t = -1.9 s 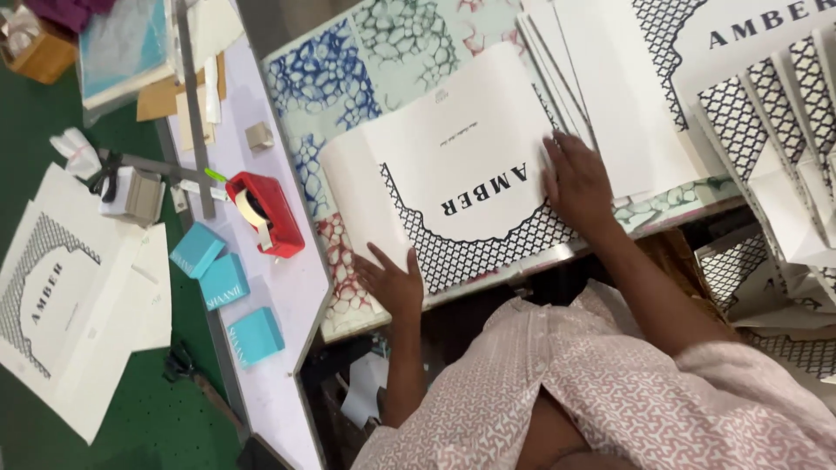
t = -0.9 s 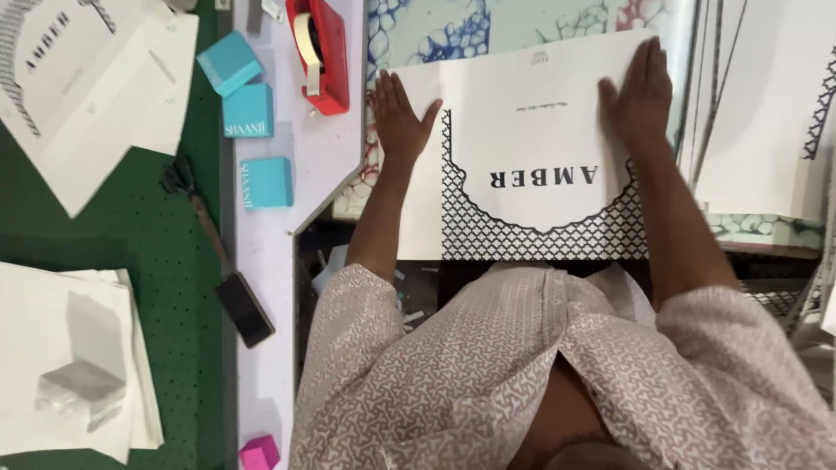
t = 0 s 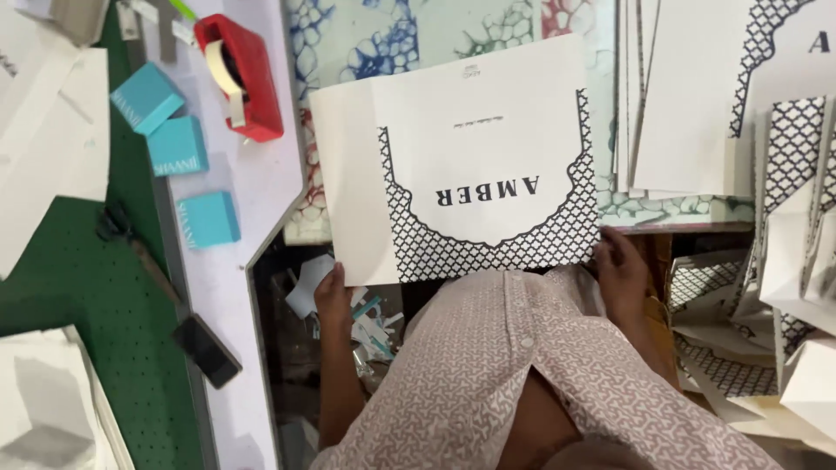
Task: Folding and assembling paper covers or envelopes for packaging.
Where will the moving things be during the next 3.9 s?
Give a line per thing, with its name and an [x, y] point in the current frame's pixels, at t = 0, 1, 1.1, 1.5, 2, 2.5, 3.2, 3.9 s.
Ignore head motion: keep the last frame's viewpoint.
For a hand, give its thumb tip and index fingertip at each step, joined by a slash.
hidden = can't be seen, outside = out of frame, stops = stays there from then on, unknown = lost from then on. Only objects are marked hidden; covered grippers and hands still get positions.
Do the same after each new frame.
white AMBER paper bag with black lattice print: [460, 167] [479, 107] [483, 102] [491, 102] [488, 105] [473, 106] [492, 103] [460, 125]
left hand: [339, 267]/[346, 264] [403, 155]/[401, 161] [411, 153]/[396, 149] [436, 65]/[396, 31] [460, 148]/[404, 129] [448, 147]/[394, 132] [440, 32]/[379, 10] [371, 160]/[352, 158]
right hand: [593, 249]/[594, 234] [574, 115]/[586, 113] [566, 115]/[582, 93] [524, 135]/[546, 89] [523, 124]/[549, 83] [502, 38]/outside [517, 155]/[540, 112] [553, 140]/[579, 110]

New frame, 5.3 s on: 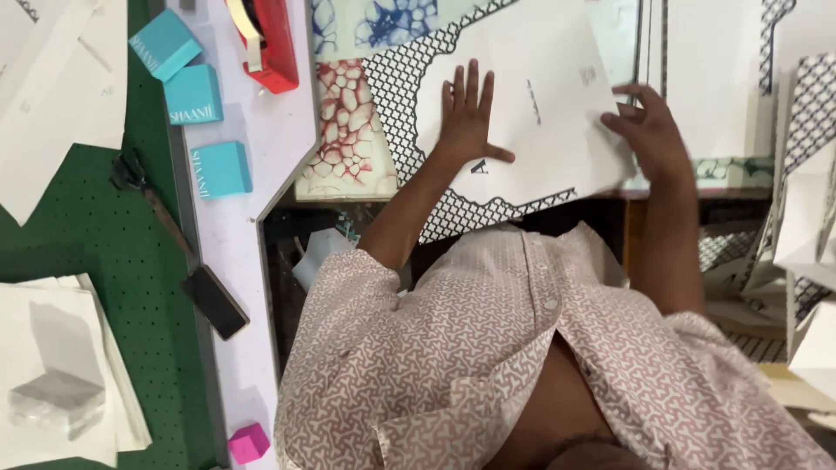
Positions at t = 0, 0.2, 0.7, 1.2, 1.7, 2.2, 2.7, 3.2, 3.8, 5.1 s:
white AMBER paper bag with black lattice print: [499, 115] [493, 121] [475, 112] [481, 122] [489, 114] [470, 104] [473, 73] [459, 61] [493, 60] [505, 44]
left hand: [511, 164]/[489, 73] [521, 156]/[483, 71] [424, 89]/[412, 71] [496, 112]/[480, 62] [520, 67]/[519, 64] [541, 102]/[534, 94] [559, 162]/[561, 128] [533, 169]/[536, 142] [555, 187]/[572, 139] [505, 173]/[499, 180]
right hand: [603, 119]/[619, 90] [582, 116]/[596, 77] [469, 174]/[437, 124] [505, 228]/[517, 225] [559, 199]/[555, 176] [537, 190]/[544, 161] [509, 190]/[520, 165] [537, 176]/[537, 174] [578, 160]/[574, 152] [557, 188]/[561, 187]

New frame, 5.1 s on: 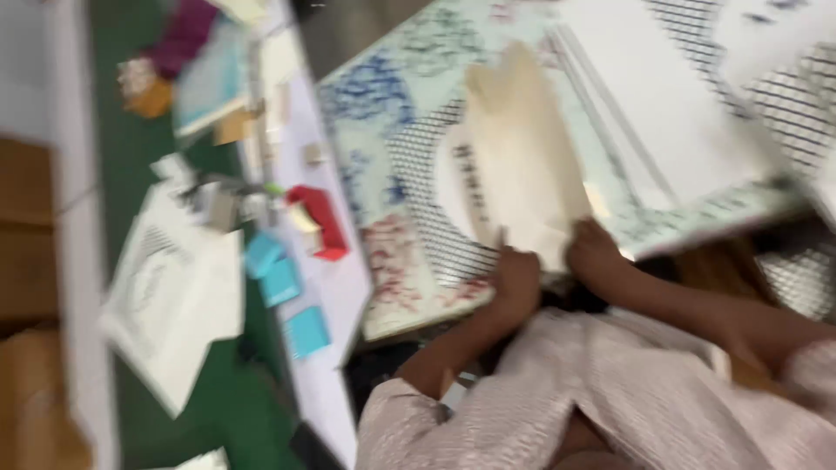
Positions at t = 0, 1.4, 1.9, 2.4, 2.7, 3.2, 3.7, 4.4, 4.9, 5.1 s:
white AMBER paper bag with black lattice print: [490, 176] [501, 194] [503, 196] [493, 186] [495, 177] [500, 186] [507, 207] [503, 198] [529, 210] [528, 230]
left hand: [533, 270]/[530, 277] [536, 273]/[530, 271] [537, 276]/[519, 223] [542, 265]/[527, 233] [532, 271]/[537, 240] [483, 261]/[482, 224] [502, 262]/[500, 230] [497, 285]/[508, 251] [530, 291]/[536, 267] [530, 286]/[530, 269]
right hand: [585, 270]/[589, 267] [585, 249]/[591, 248] [582, 249]/[565, 188] [559, 264]/[540, 235] [569, 246]/[548, 222] [533, 250]/[510, 237] [550, 248]/[524, 237] [544, 271]/[519, 264] [561, 286]/[540, 277] [567, 294]/[540, 273]

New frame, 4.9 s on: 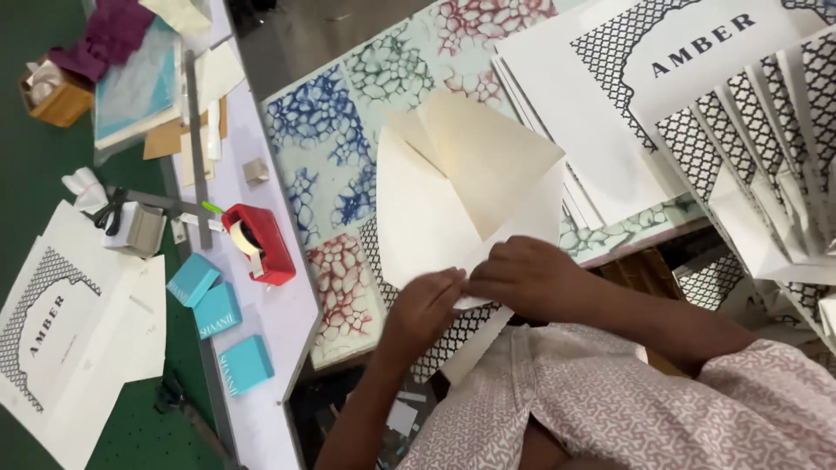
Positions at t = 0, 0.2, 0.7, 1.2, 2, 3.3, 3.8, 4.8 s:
white AMBER paper bag with black lattice print: [460, 225] [459, 244] [442, 241] [421, 241] [426, 233] [435, 225] [437, 224] [466, 248]
left hand: [462, 304]/[467, 280] [462, 299]/[462, 282] [454, 332]/[445, 287] [432, 315]/[424, 293] [460, 297]/[447, 280] [482, 301]/[431, 252] [478, 297]/[440, 251] [429, 173]/[436, 161]
right hand: [490, 298]/[471, 290] [495, 306]/[470, 286] [477, 296]/[459, 286] [467, 299]/[448, 286] [480, 275]/[465, 265] [446, 265]/[445, 234] [475, 240]/[479, 204] [452, 141]/[459, 137]

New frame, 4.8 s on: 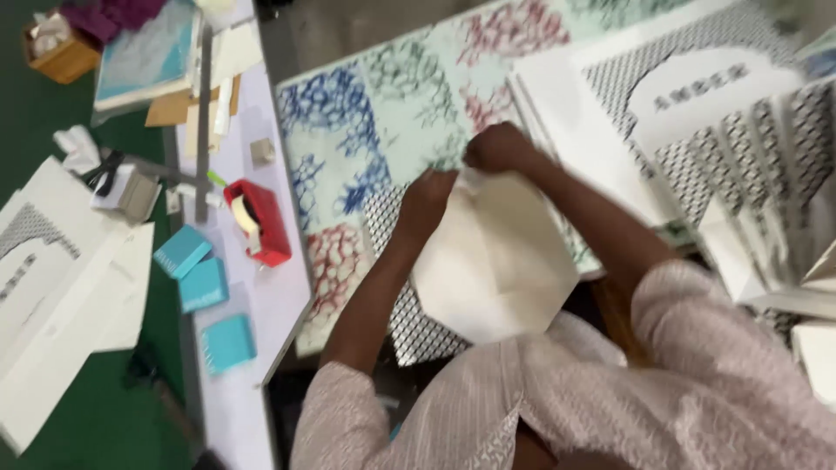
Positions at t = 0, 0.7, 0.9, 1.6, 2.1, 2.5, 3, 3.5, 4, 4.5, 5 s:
white AMBER paper bag with black lattice print: [470, 261] [471, 261] [467, 260] [476, 264] [478, 263] [476, 262] [448, 279] [451, 278] [439, 265] [425, 233] [432, 238]
left hand: [443, 184]/[451, 173] [455, 174]/[452, 175] [449, 172]/[451, 176] [466, 173]/[468, 179] [471, 185]/[463, 179] [486, 219]/[469, 179] [458, 224]/[443, 192] [463, 223]/[445, 192] [439, 235]/[412, 203] [363, 195]/[360, 204] [361, 213]/[361, 219]
right hand: [467, 156]/[474, 154] [461, 157]/[474, 157] [466, 152]/[480, 164] [498, 193]/[510, 173] [502, 173]/[509, 175] [497, 202]/[505, 170] [455, 214]/[445, 184] [472, 207]/[467, 178] [471, 208]/[477, 174] [464, 239]/[467, 206] [469, 256]/[466, 246]

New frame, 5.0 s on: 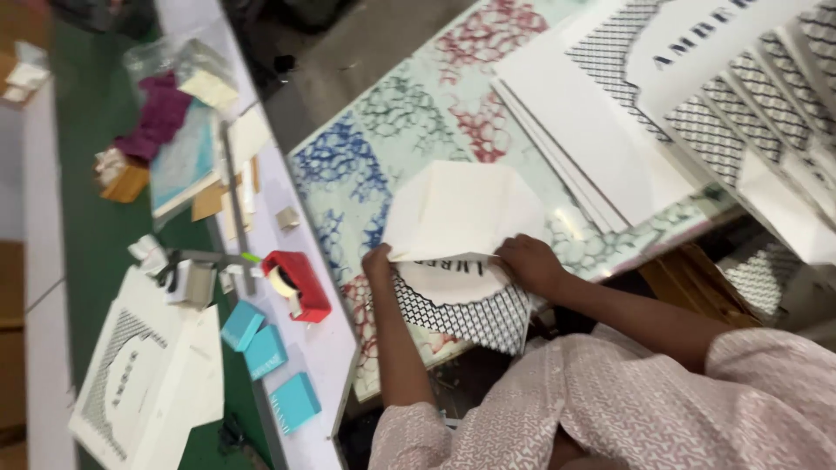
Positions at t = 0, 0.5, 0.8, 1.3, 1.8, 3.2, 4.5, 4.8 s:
white AMBER paper bag with black lattice print: [460, 255] [452, 264] [449, 261] [457, 278] [455, 280] [442, 287] [456, 268] [452, 266]
left hand: [388, 244]/[390, 249] [397, 225]/[368, 223] [409, 220]/[377, 218] [441, 217]/[404, 200] [458, 212]/[421, 186] [461, 221]/[432, 200] [456, 197]/[429, 184] [457, 198]/[414, 201]
right hand: [498, 267]/[493, 257] [491, 260]/[488, 235] [494, 264]/[479, 242] [486, 286]/[480, 265] [474, 306]/[470, 268] [488, 296]/[479, 258] [508, 279]/[495, 246] [500, 280]/[496, 231]

